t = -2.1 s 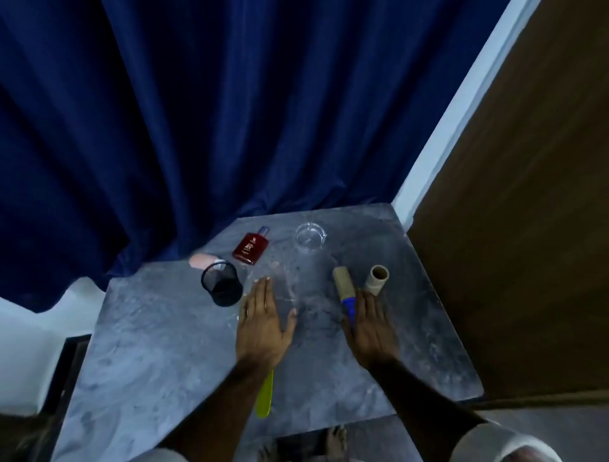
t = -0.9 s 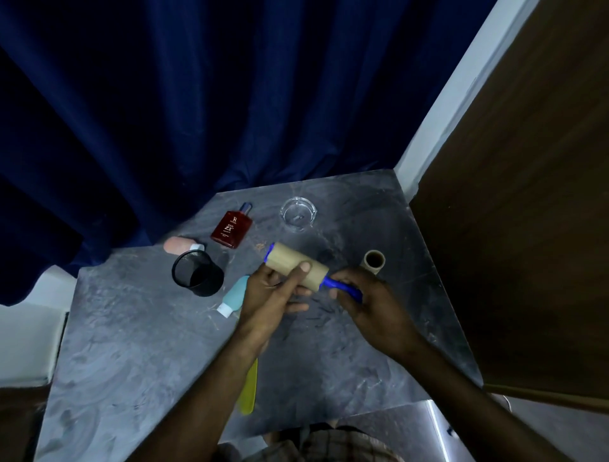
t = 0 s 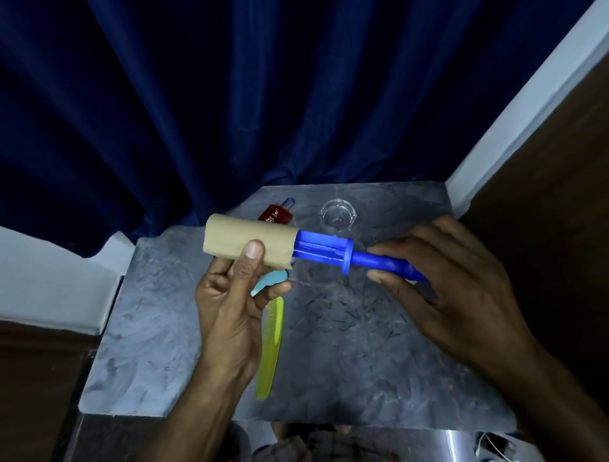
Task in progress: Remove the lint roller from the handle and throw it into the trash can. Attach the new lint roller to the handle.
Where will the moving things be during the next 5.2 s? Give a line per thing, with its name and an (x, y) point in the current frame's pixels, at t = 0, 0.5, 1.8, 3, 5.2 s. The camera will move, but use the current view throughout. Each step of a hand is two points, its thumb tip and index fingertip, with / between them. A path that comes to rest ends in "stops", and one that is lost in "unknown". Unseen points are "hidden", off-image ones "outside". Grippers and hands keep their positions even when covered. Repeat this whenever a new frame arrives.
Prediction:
blue lint roller handle: (356, 257) (329, 259) outside outside hidden
plain tan lint roll: (250, 241) (191, 260) outside hidden hidden
left hand: (252, 247)/(258, 240) (188, 260)/(199, 244) outside outside (367, 259)/(363, 251)
right hand: (379, 266)/(379, 249) (350, 268)/(341, 257) outside outside unknown

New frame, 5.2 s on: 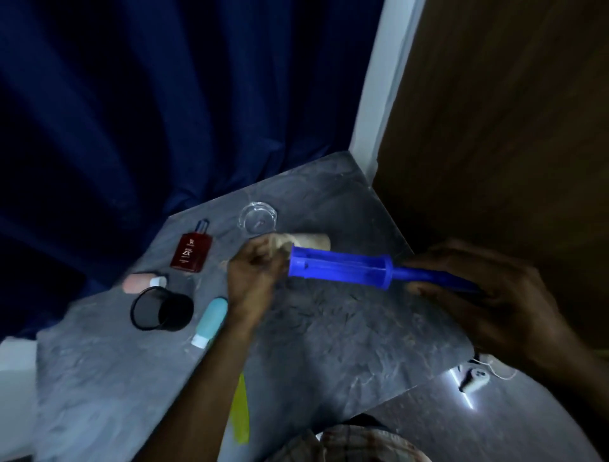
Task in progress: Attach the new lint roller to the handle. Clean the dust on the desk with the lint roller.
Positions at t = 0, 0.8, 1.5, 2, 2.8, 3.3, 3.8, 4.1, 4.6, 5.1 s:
blue lint roller handle: hidden (186, 341) (251, 327) (268, 306) (282, 307) (306, 306) (300, 306) (321, 294) (379, 277) (356, 282)
white-striped beige lint roll: (303, 243) (105, 351) (193, 313) (212, 311) (264, 285) (291, 282) (287, 281) (310, 269) (371, 252) (347, 257)
left hand: (285, 266)/(279, 259) (55, 356)/(77, 337) (130, 301)/(137, 280) (182, 328)/(169, 277) (207, 382)/(171, 347) (282, 320)/(249, 279) stops

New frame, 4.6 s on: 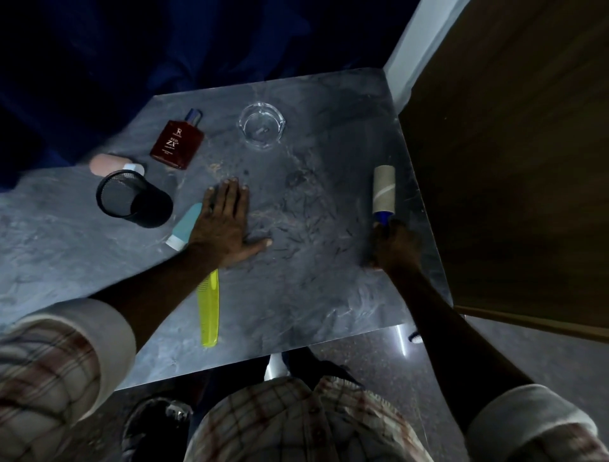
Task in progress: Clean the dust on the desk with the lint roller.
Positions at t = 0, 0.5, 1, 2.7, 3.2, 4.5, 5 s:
blue lint roller handle: (383, 218) (359, 218) (284, 232) (288, 229) (314, 220) (279, 229) (356, 215)
white-striped beige lint roll: (383, 190) (356, 189) (274, 202) (277, 200) (308, 192) (270, 200) (354, 186)
right hand: (376, 224)/(380, 232) (358, 228)/(359, 231) (283, 239)/(294, 238) (288, 236)/(295, 241) (311, 229)/(319, 233) (276, 260)/(290, 256) (347, 220)/(356, 226)

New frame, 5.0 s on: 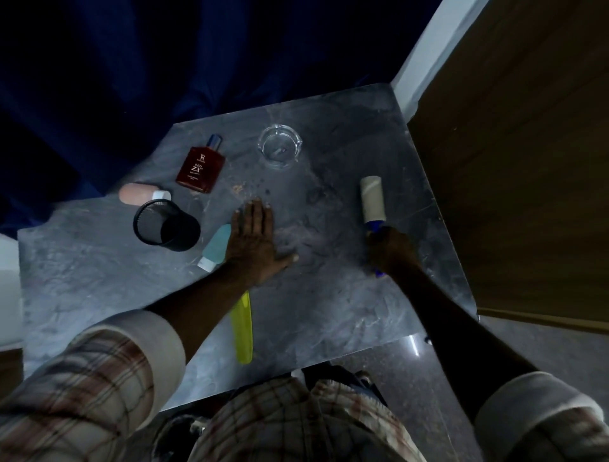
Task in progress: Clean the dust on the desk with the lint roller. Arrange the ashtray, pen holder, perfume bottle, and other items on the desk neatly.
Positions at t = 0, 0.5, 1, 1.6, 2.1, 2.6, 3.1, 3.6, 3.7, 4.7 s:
blue lint roller handle: (376, 227) (420, 229) (337, 237) (363, 229) (409, 225) (324, 236) (320, 237) stops
white-striped beige lint roll: (372, 199) (422, 203) (328, 209) (357, 203) (410, 198) (314, 210) stops
left hand: (296, 254)/(265, 204) (295, 255)/(265, 205) (296, 254)/(264, 204) (296, 255)/(264, 204) (297, 255)/(265, 204) (297, 254)/(264, 204) (296, 255)/(264, 204) (297, 257)/(265, 204) (298, 257)/(265, 205) (264, 153)/(258, 151)
right hand: (368, 232)/(376, 237) (412, 237)/(418, 242) (339, 245)/(343, 248) (357, 235)/(365, 237) (402, 231)/(410, 236) (325, 245)/(328, 249) (314, 245)/(329, 243) (299, 253)/(328, 243) (296, 253)/(327, 242) (304, 137)/(308, 141)

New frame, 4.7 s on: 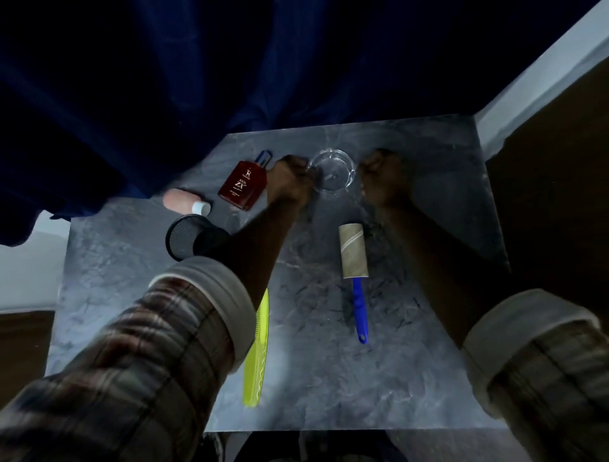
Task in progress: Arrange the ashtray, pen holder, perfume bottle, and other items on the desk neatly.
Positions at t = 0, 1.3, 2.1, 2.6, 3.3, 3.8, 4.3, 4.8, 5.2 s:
clear glass ashtray: (332, 171) (70, 237) (128, 263) (126, 268) stops
black mesh pen holder: (193, 239) (193, 239) (193, 239) (193, 239) (178, 251) (93, 335) (102, 333) stops
left hand: (312, 179)/(307, 174) (36, 250)/(29, 239) (100, 263)/(102, 257) (97, 269)/(100, 261) (170, 276)/(160, 233) (70, 370)/(59, 326) (89, 369)/(71, 332) (40, 384)/(27, 335) (154, 283)/(155, 250)
right hand: (360, 168)/(363, 173) (91, 229)/(97, 236) (136, 277)/(139, 275) (136, 287)/(130, 287) (181, 281)/(186, 268) (106, 364)/(112, 345) (105, 361)/(111, 337) (141, 311)/(145, 279) (226, 180)/(274, 160)

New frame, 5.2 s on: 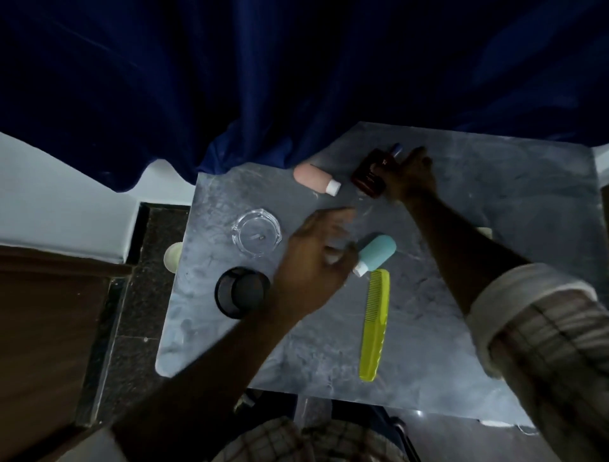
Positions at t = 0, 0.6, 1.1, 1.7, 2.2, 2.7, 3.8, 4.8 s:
red perfume bottle: (374, 172) (386, 172) (319, 227) (310, 224) stops
pink travel bottle with white cap: (316, 178) (316, 178) (316, 178) (316, 178) (316, 178) (316, 178) (356, 271) (309, 260)
left hand: (351, 248)/(354, 217) (369, 188)/(383, 185) (329, 253)/(307, 244) (333, 253)/(307, 231) (336, 251)/(312, 228) (326, 261)/(306, 249) (342, 283)/(339, 270) (296, 271)/(294, 259)
right hand: (374, 164)/(416, 154) (383, 173)/(392, 167) (325, 236)/(327, 209) (318, 234)/(320, 207) (319, 233)/(321, 207) (355, 220)/(345, 197) (374, 275)/(363, 273) (314, 269)/(316, 258)

